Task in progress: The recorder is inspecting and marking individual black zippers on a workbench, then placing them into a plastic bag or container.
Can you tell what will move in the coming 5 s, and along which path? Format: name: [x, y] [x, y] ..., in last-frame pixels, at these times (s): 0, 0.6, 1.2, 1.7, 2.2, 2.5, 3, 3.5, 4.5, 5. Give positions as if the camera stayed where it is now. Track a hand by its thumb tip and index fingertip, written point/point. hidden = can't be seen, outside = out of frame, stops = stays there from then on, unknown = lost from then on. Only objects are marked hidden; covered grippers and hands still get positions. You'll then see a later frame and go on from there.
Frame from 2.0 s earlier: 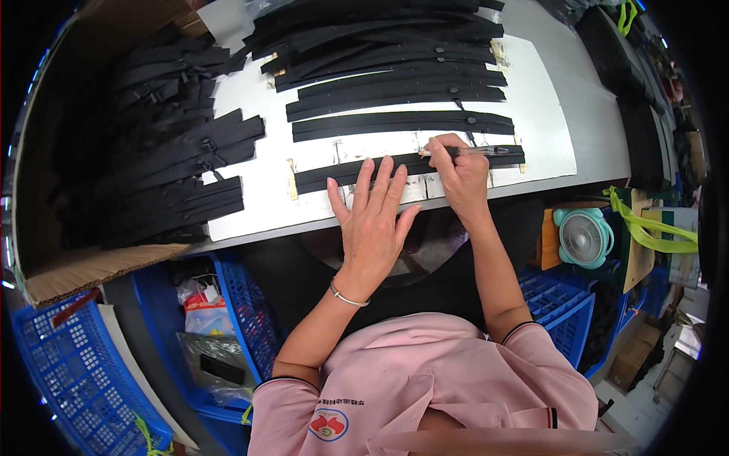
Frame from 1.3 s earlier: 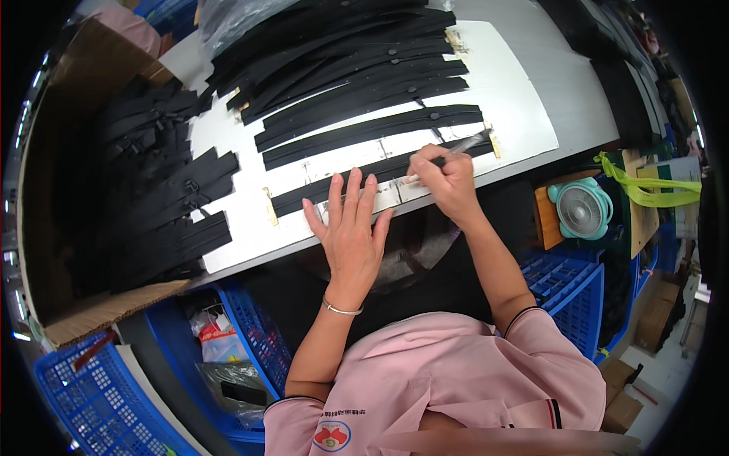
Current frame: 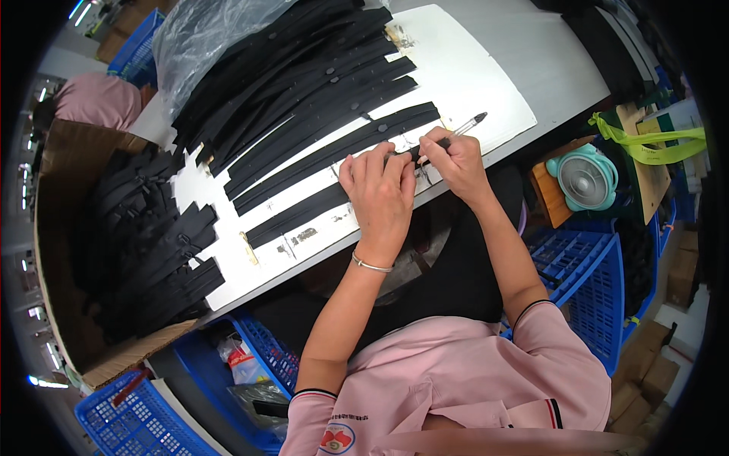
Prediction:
pen with black grip: [453, 135] [476, 135] [453, 147] [439, 147] [420, 219] [476, 185] [475, 180] [320, 188] [312, 197] [388, 151]
black zipper: [347, 192] [338, 169] [326, 156] stops
black zipper: hidden hidden [165, 256] [171, 265] [288, 215] [348, 183] [345, 187] stops
black zipper: [336, 152] [317, 135] [322, 130] stops
left hand: [410, 168]/[407, 159] [378, 156]/[392, 129] [216, 213]/[192, 204] [232, 230]/[228, 229] [379, 210]/[359, 180] [347, 230]/[310, 200] [317, 246]/[274, 226] [318, 245]/[274, 227] unknown
right hand: [422, 142]/[424, 150] [443, 135]/[440, 148] [423, 131]/[409, 117] [416, 136]/[405, 114] [399, 196]/[385, 175] [449, 165]/[443, 142] [439, 157]/[433, 136] [288, 204]/[292, 204] [289, 219]/[297, 219] [349, 163]/[347, 174]

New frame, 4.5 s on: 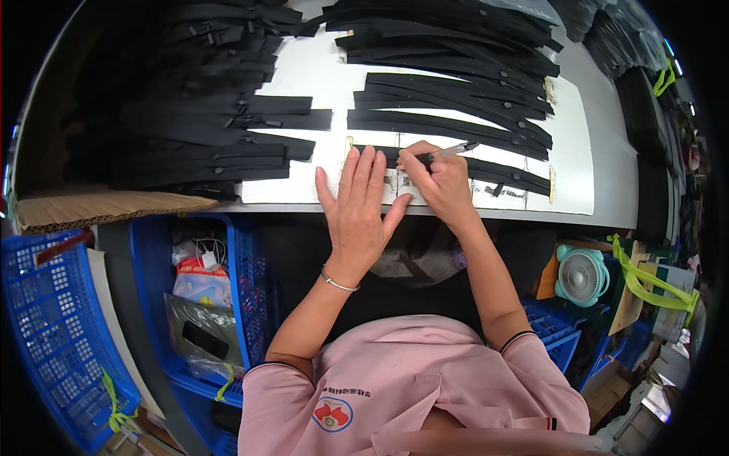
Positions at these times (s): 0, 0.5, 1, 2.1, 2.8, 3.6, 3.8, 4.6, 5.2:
pen with black grip: [439, 154] [525, 166] [504, 167] [490, 162] [548, 176] [544, 178] [540, 177] [557, 187] [557, 183]
black zipper: [453, 128] [453, 128] [453, 128] [453, 128] [453, 128] [453, 128] [453, 128] [451, 81] hidden
black zipper: [452, 165] [451, 165] [456, 168] [460, 166] [466, 169] [455, 169] [455, 170] [447, 94] [456, 121]
black zipper: [456, 105] [456, 105] [456, 105] [456, 105] [456, 105] [456, 105] [456, 105] [452, 74] hidden
right hand: [404, 158]/[403, 162] [492, 152]/[480, 158] [478, 156]/[474, 164] [470, 160]/[466, 166] [531, 163]/[521, 168] [526, 166]/[518, 170] [522, 170]/[515, 175] [538, 172]/[527, 178] [535, 166]/[528, 166]

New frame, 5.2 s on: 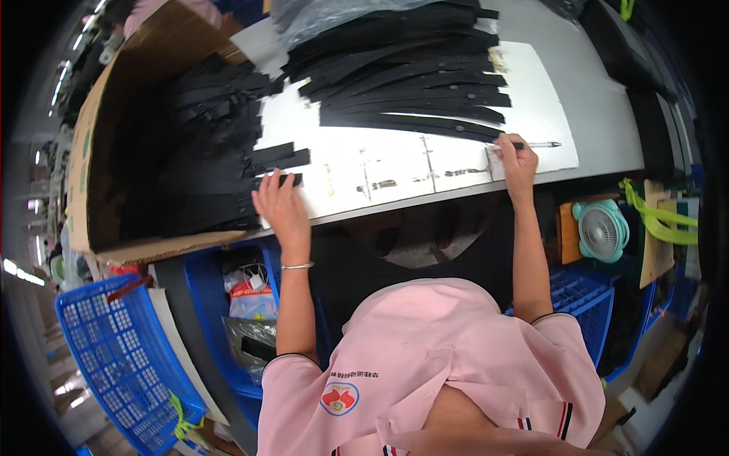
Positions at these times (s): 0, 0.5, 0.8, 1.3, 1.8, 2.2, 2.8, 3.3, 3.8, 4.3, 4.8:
pen with black grip: [526, 146] [514, 158] [481, 195] [510, 194] [519, 192] [471, 171] [400, 157] [398, 160] [447, 152] [460, 148] [453, 151]
black zipper: [233, 189] [360, 177] [400, 174] [422, 156] [420, 162] [418, 163] [413, 164] [414, 164] [415, 164] [421, 163] [423, 164]
left hand: [293, 192]/[290, 176] [434, 164]/[436, 147] [467, 159]/[471, 139] [392, 192]/[380, 165] [381, 204]/[367, 176] [384, 203]/[367, 175] [389, 202]/[359, 172] [388, 202]/[360, 173] [386, 203]/[358, 174] [383, 204]/[355, 175] [421, 186]/[419, 166]
right hand: [499, 137]/[494, 140] [494, 134]/[493, 122] [479, 168]/[481, 154] [509, 169]/[512, 151] [516, 165]/[515, 150] [433, 161]/[428, 152] [375, 163]/[376, 161] [373, 169]/[378, 173] [415, 155]/[413, 159] [435, 145]/[436, 151] [432, 147]/[435, 155]

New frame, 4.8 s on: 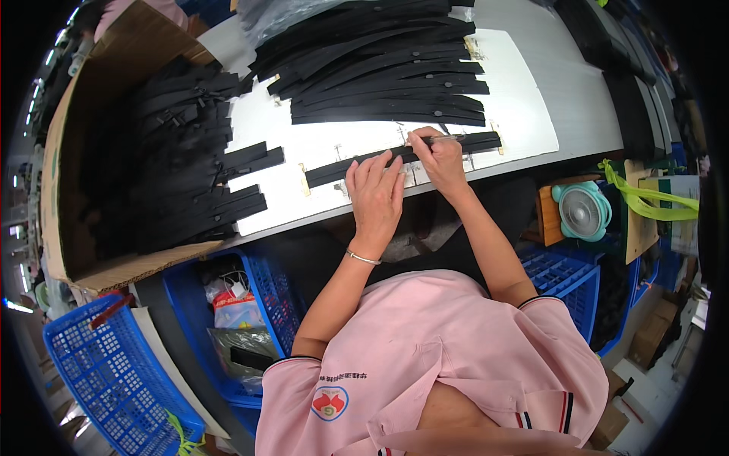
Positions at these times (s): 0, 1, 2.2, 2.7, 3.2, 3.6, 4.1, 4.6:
pen with black grip: [433, 140] [497, 127] [482, 134] [499, 142] [469, 142] [406, 50] hidden hidden
black zipper: [403, 155] [404, 155] [400, 159] [381, 71] hidden hidden hidden hidden
pile of black zippers: [370, 62] [370, 62] [370, 62] [371, 49] [369, 33] [366, 37] [358, 26] outside
clear plastic bag: [285, 14] [285, 14] [285, 14] [285, 14] [285, 14] outside outside outside
left hand: [402, 178]/[399, 158] [397, 177]/[398, 162] [451, 155]/[452, 137] [424, 68]/[414, 31] [414, 45]/[394, 6] outside/[349, 5] outside/[351, 1] outside
right hand: [411, 137]/[414, 145] [476, 123]/[469, 130] [464, 134]/[463, 143] [474, 136]/[471, 147] [448, 133]/[449, 121] [403, 72]/[389, 43] [375, 21]/[356, 2] outside

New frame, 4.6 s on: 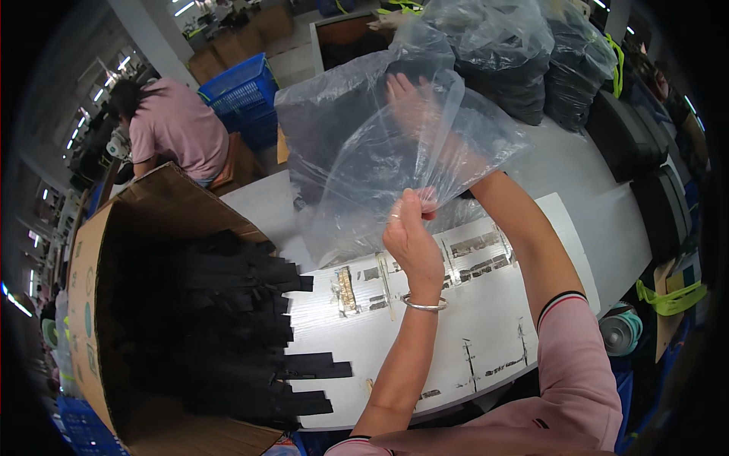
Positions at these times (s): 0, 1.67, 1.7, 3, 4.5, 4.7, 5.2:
pen with black grip: hidden [499, 314] [499, 326] [486, 387] [489, 370] [447, 351] [437, 352]
black zipper: hidden [260, 413] [260, 413] [438, 411] [461, 383] [463, 386] [457, 390]
pile of black zippers: [393, 131] [411, 210] stops
clear plastic bag: [387, 148] [400, 238] stops
left hand: [405, 192]/[429, 197] [406, 309]/[408, 297] [391, 328]/[392, 316] [482, 354]/[486, 342] [418, 388]/[400, 369] stops
right hand: [399, 113]/[385, 91] [484, 303]/[470, 281] [484, 319]/[472, 298] [477, 374]/[487, 354] [455, 370]/[447, 357] [420, 360]/[419, 358] [414, 360]/[413, 355]

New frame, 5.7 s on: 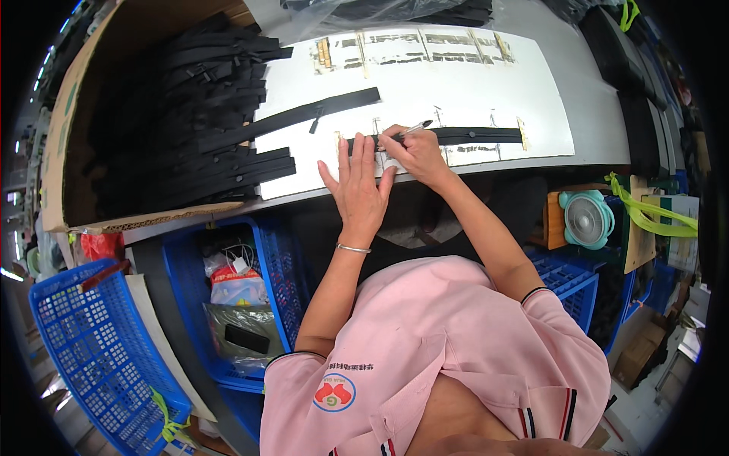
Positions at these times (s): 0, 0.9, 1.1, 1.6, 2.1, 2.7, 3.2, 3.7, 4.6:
pen with black grip: [406, 133] [464, 161] [464, 160] [468, 152] [488, 137] [468, 124] [466, 125] [462, 129] [496, 177]
black zipper: [434, 136] [440, 136] [446, 136] [447, 134] [445, 134] [443, 135] [444, 135] [443, 134] [457, 134]
right hand: [386, 142]/[385, 143] [444, 138]/[442, 131] [444, 140]/[441, 130] [449, 139]/[456, 122] [463, 123]/[462, 110] [446, 128]/[450, 131] [442, 129]/[447, 131] [440, 136]/[446, 138] [490, 149]/[493, 135]

